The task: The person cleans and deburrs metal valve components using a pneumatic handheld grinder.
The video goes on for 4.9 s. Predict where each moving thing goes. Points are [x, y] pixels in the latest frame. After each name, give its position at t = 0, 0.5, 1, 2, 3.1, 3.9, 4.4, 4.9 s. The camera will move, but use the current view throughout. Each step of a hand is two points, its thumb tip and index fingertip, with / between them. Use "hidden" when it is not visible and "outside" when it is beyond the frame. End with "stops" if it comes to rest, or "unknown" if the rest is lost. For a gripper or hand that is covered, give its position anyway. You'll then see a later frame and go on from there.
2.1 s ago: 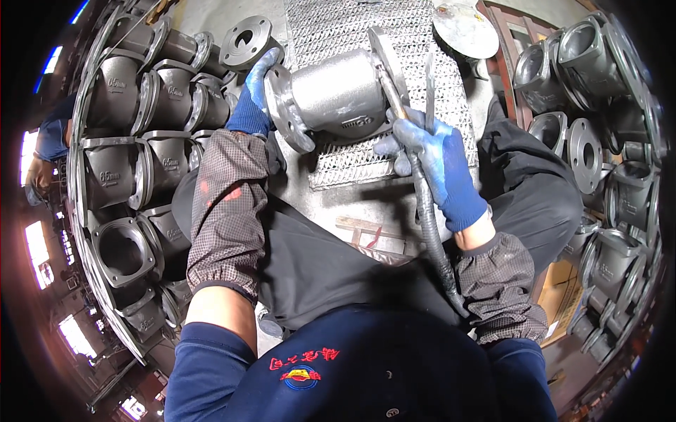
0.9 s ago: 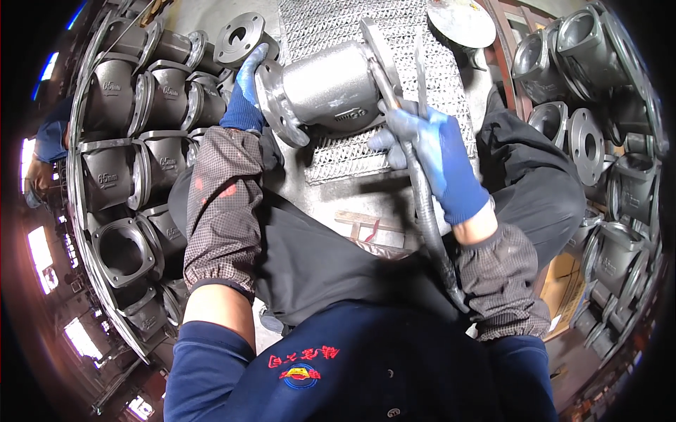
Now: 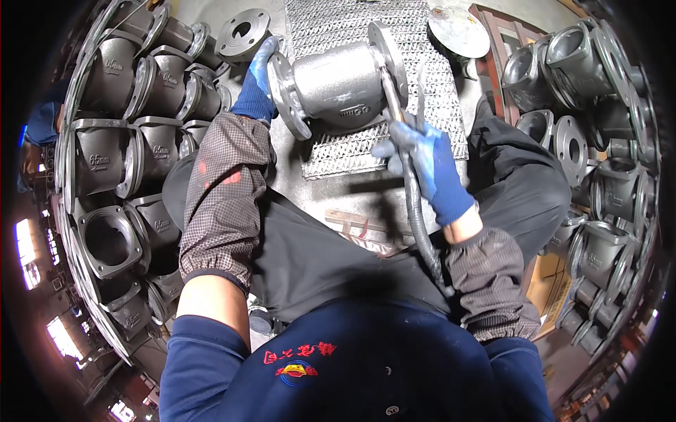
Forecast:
gray flanged metal valve body: [337, 83] [348, 83] [342, 83] [345, 84] [340, 81] [338, 84] [336, 58] [329, 58]
pneumatic grinder with hose and metal file: [401, 129] [411, 139] [400, 125] [334, 154] [406, 140] [343, 162] [331, 126] [402, 110]
left hand: [272, 37]/[294, 42] [282, 55]/[297, 59] [270, 57]/[286, 53] [277, 52]/[293, 48] [276, 77]/[289, 72] [275, 63]/[282, 62] [277, 23]/[285, 30] [273, 20]/[282, 27]
right hand: [397, 126]/[387, 123] [407, 134]/[403, 126] [393, 126]/[390, 118] [330, 160]/[329, 142] [398, 146]/[403, 123] [339, 167]/[338, 145] [324, 132]/[324, 116] [402, 110]/[400, 92]

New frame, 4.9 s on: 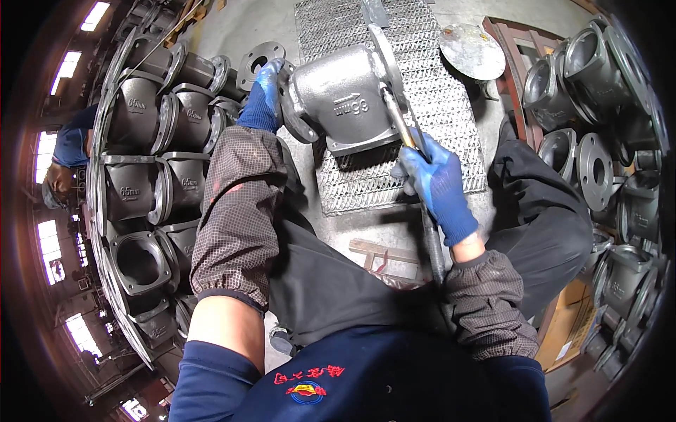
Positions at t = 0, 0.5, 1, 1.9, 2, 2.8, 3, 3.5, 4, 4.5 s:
gray flanged metal valve body: [340, 93] [336, 93] [342, 89] [342, 89] [341, 86] [335, 86] [349, 86] [343, 94] [345, 125] [325, 131]
pneumatic grinder with hose and metal file: [410, 147] [396, 120] [398, 152] [389, 140] [371, 137] [320, 152] [322, 139] [450, 88] [425, 109] [401, 115]
left hand: [280, 59]/[290, 65] [274, 57]/[285, 66] [283, 52]/[292, 60] [279, 53]/[289, 61] [276, 50]/[287, 56] [260, 53]/[268, 58] [280, 49]/[289, 56] [275, 78]/[288, 70] [282, 101]/[282, 78] [256, 99]/[269, 95]
right hand: [409, 148]/[408, 127] [388, 119]/[388, 104] [391, 154]/[393, 139] [380, 143]/[389, 119] [364, 140]/[370, 118] [310, 149]/[306, 146] [315, 140]/[313, 140] [435, 69]/[435, 64] [413, 98]/[407, 91] [388, 105]/[390, 103]

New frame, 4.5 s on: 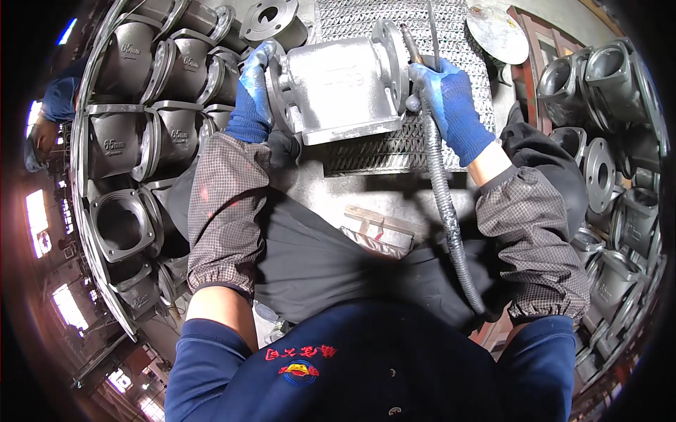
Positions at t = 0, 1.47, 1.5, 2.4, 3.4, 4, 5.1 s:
gray flanged metal valve body: [339, 85] [345, 68] [343, 66] [383, 84] [434, 86] [377, 95] [370, 102]
pneumatic grinder with hose and metal file: [423, 80] [346, 125] [342, 127] [529, 69] [504, 88] [450, 59] [463, 90]
left hand: [266, 44]/[280, 43] [273, 51]/[284, 50] [273, 51]/[284, 50] [314, 25]/[326, 23] [417, 32]/[417, 10] [310, 47]/[338, 48] [301, 43]/[332, 31]
right hand: [412, 68]/[411, 67] [324, 124]/[332, 122] [322, 126]/[329, 120] [554, 86]/[508, 52] [501, 66]/[492, 64] [439, 66]/[426, 44] [454, 72]/[454, 62]

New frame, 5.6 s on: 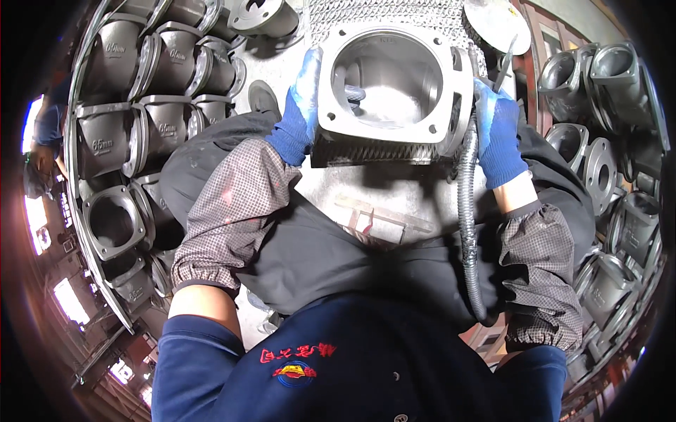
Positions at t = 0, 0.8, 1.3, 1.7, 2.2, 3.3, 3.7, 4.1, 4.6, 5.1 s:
gray flanged metal valve body: [391, 87] [384, 73] [335, 88] [310, 94] [312, 94] [333, 83] [352, 66] [373, 47] [384, 62] [389, 60]
pneumatic grinder with hose and metal file: [474, 103] [468, 106] [424, 110] [433, 149] [374, 138] [437, 141] [453, 73] [465, 62] [493, 89] [363, 152]
left hand: [310, 48]/[338, 53] [322, 45]/[328, 30] [255, 72]/[267, 58] [229, 75]/[259, 67] [229, 71]/[253, 62] [256, 39]/[291, 33] [272, 23]/[296, 19] [301, 20]/[317, 17] [315, 26]/[342, 25] [315, 31]/[347, 35]
right hand: [473, 78]/[466, 83] [466, 72]/[451, 74] [412, 76]/[409, 75] [431, 136]/[419, 110] [369, 129]/[371, 109] [440, 121]/[430, 104] [447, 53]/[447, 50] [461, 41]/[462, 39] [495, 67]/[495, 53] [359, 142]/[352, 130]

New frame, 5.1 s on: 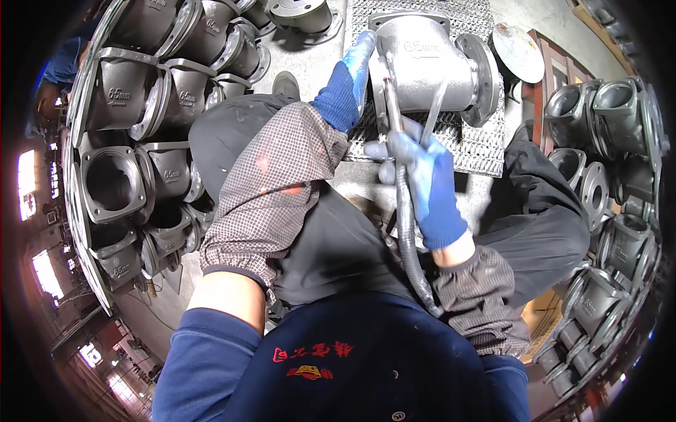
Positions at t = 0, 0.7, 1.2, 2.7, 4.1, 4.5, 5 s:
gray flanged metal valve body: [427, 69] [424, 69] [425, 66] [418, 73] [402, 99] stops
pneumatic grinder with hose and metal file: [399, 145] [423, 170] [420, 164] [490, 106] [422, 171] [373, 168] [371, 162]
left hand: [368, 28]/[391, 39] [361, 57]/[378, 59] [361, 55]/[373, 58] [353, 31]/[371, 36] [331, 61]/[356, 58] [331, 62]/[351, 56] [330, 64]/[365, 70]
right hand: [400, 134]/[389, 124] [423, 165]/[413, 158] [416, 161]/[411, 145] [488, 74]/[476, 72] [422, 161]/[409, 140] [366, 160]/[356, 160] [368, 143]/[354, 142]

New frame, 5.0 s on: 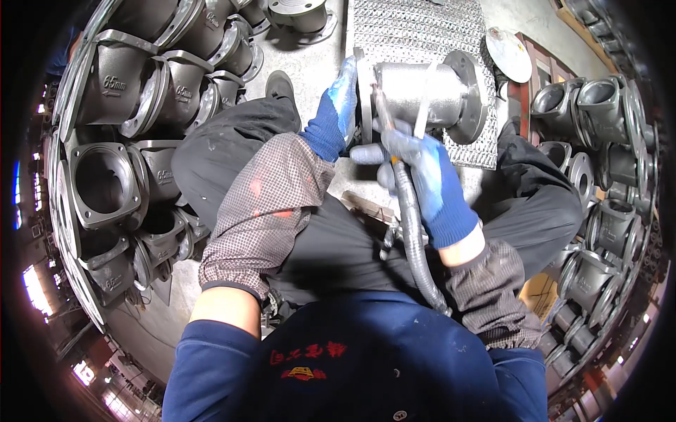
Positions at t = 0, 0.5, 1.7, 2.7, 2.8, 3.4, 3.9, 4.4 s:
gray flanged metal valve body: [419, 95] [419, 95] [418, 95] [423, 95] [420, 97] [408, 94] [415, 99] [392, 78]
pneumatic grinder with hose and metal file: [394, 153] [392, 148] [398, 161] [399, 149] [402, 157] [470, 130] [483, 112] [469, 83]
left hand: [348, 59]/[378, 67] [352, 59]/[377, 70] [348, 60]/[374, 68] [358, 69]/[377, 74] [363, 88]/[365, 73] [340, 60]/[355, 60] [365, 21]/[387, 24] [327, 10]/[344, 17]
right hand: [393, 134]/[375, 134] [391, 125]/[372, 126] [394, 155]/[379, 146] [397, 126]/[381, 135] [399, 138]/[382, 146] [469, 97]/[464, 94] [482, 88]/[466, 88] [462, 51]/[451, 51]

